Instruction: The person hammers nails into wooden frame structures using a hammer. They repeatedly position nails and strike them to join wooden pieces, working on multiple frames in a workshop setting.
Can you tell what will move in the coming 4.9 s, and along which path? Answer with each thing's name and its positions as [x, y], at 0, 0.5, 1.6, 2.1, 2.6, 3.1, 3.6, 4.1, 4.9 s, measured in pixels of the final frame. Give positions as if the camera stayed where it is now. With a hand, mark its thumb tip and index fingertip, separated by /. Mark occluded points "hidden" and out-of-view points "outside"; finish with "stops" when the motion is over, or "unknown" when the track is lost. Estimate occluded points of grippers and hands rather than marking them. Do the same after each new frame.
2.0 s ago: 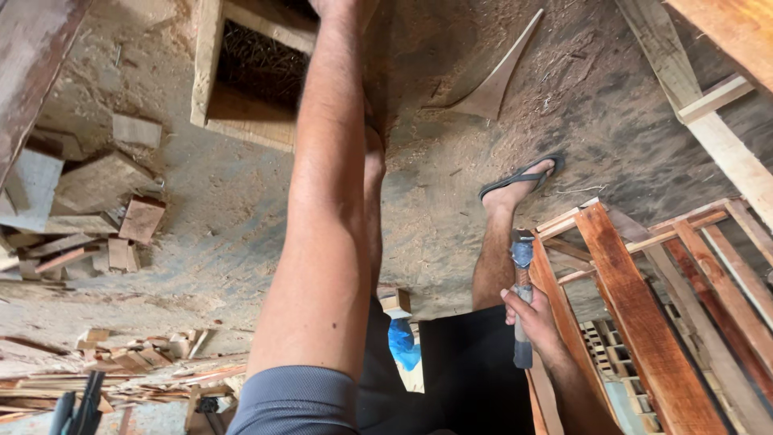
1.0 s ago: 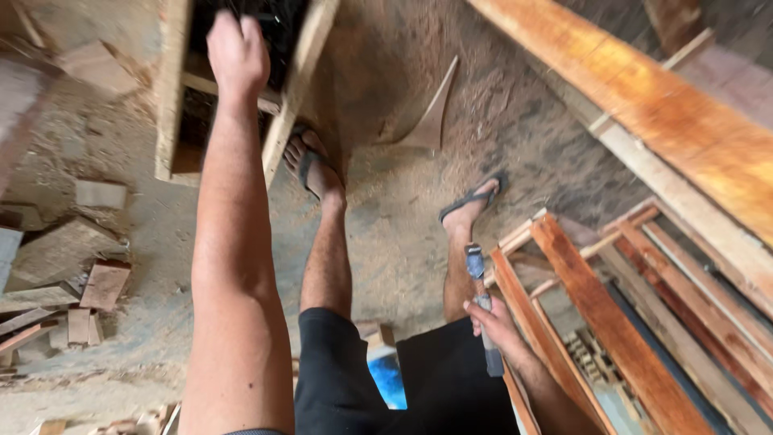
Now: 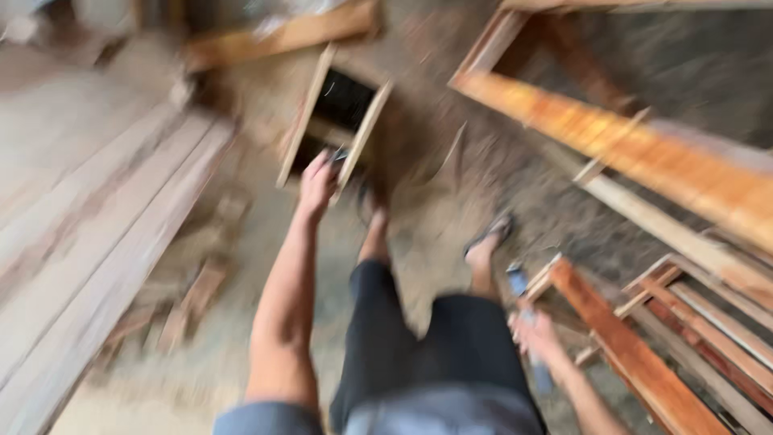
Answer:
hammer with taped wooden handle: [525, 312] [547, 323] [594, 369] [726, 353] [761, 339] outside outside outside outside
bunch of dark nails: [337, 158] [383, 322] outside outside outside outside outside outside outside
left hand: [341, 155]/[350, 150] [377, 335]/[398, 319] outside outside outside outside outside outside outside
right hand: [508, 316]/[511, 308] [527, 327]/[537, 334] [587, 367]/[579, 371] [725, 340]/[716, 345] [756, 325]/[745, 333] outside outside outside outside

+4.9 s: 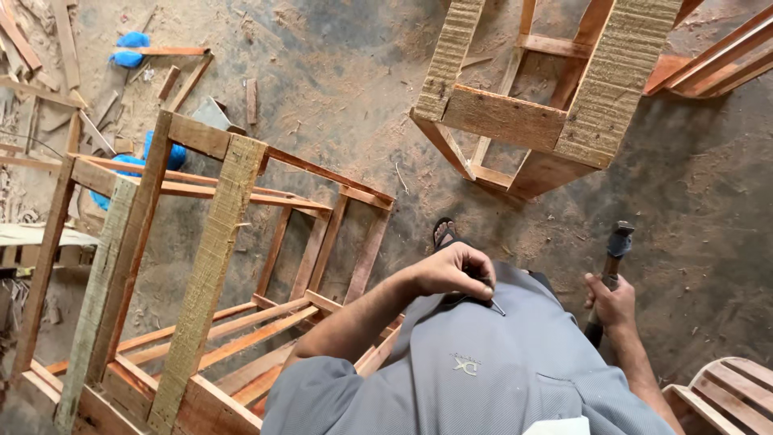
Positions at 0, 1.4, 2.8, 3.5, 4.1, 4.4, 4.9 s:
hammer with taped wooden handle: [610, 273] [613, 311] [632, 279] [636, 262] [708, 266] [648, 251] [599, 241]
bunch of dark nails: [481, 290] hidden [578, 159] [575, 163] [578, 171] [578, 171] [525, 142]
left hand: [491, 296]/[495, 291] [523, 200]/[525, 200] [599, 163]/[599, 157] [599, 169]/[599, 162] [600, 180]/[601, 171] [599, 178]/[598, 171] [561, 139]/[565, 140]
right hand: [586, 270]/[591, 277] [591, 306]/[596, 313] [632, 291]/[605, 300] [638, 277]/[613, 293] [669, 256]/[633, 272] [649, 266]/[616, 284] [599, 252]/[576, 269]

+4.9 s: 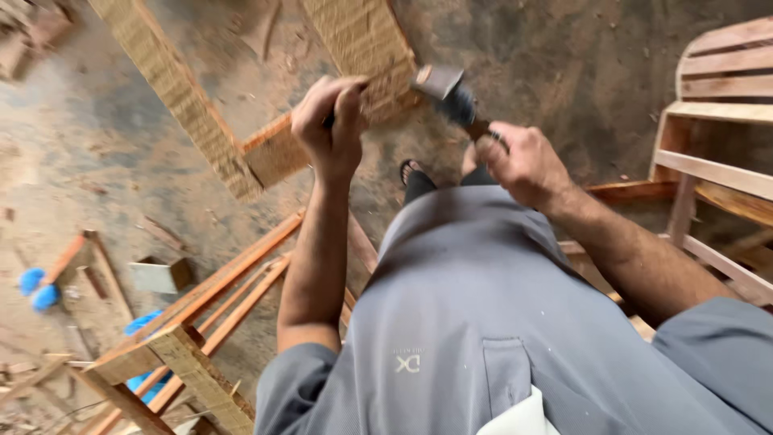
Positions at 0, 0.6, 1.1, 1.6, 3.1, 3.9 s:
hammer with taped wooden handle: [478, 127] [454, 146] [481, 159] [484, 142] [481, 141] [465, 127]
left hand: [354, 85]/[360, 78] [325, 95]/[309, 99] [367, 146]/[318, 104] [369, 156]/[321, 108] [396, 153]/[351, 104] [390, 157]/[346, 106]
right hand: [485, 142]/[485, 164] [465, 161]/[478, 156] [487, 177]/[516, 152] [484, 153]/[523, 128] [487, 156]/[517, 122] [482, 136]/[498, 96]

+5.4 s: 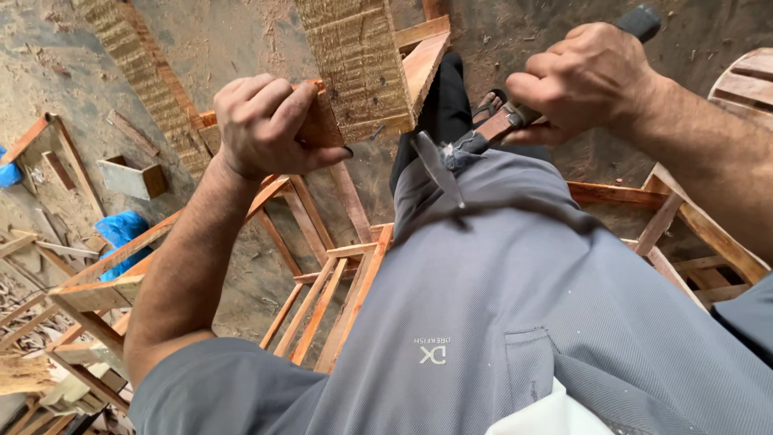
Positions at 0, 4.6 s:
hammer with taped wooden handle: [498, 124] [555, 145]
right hand: [502, 140]/[548, 91] [538, 161]/[615, 127]

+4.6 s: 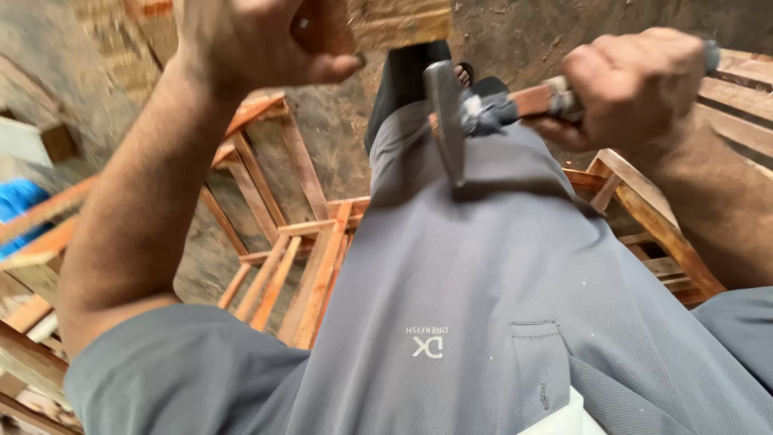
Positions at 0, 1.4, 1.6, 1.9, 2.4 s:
hammer with taped wooden handle: [531, 103] [536, 79] [543, 42] [534, 41] [529, 11]
right hand: [514, 120]/[594, 85] [552, 90]/[531, 119] [551, 63]/[548, 100] [531, 60]/[555, 93] [524, 46]/[528, 62]

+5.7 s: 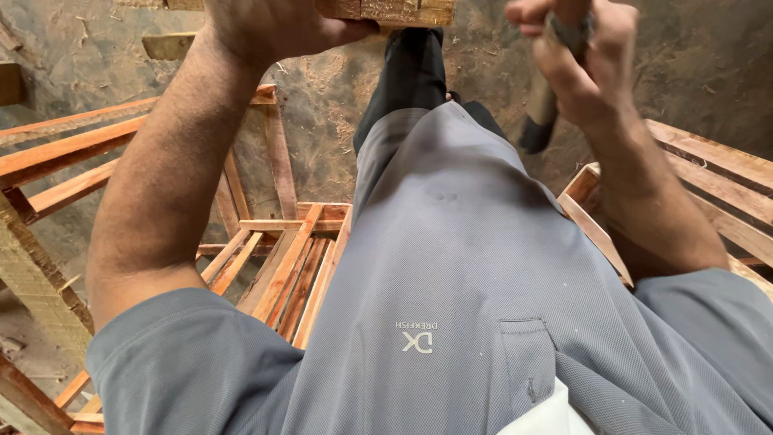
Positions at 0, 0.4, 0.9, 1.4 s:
hammer with taped wooden handle: [568, 24] [593, 71] [689, 86] [562, 60]
right hand: [547, 43]/[539, 43] [579, 101]/[565, 88] [624, 124]/[598, 111] [577, 81]/[534, 109]

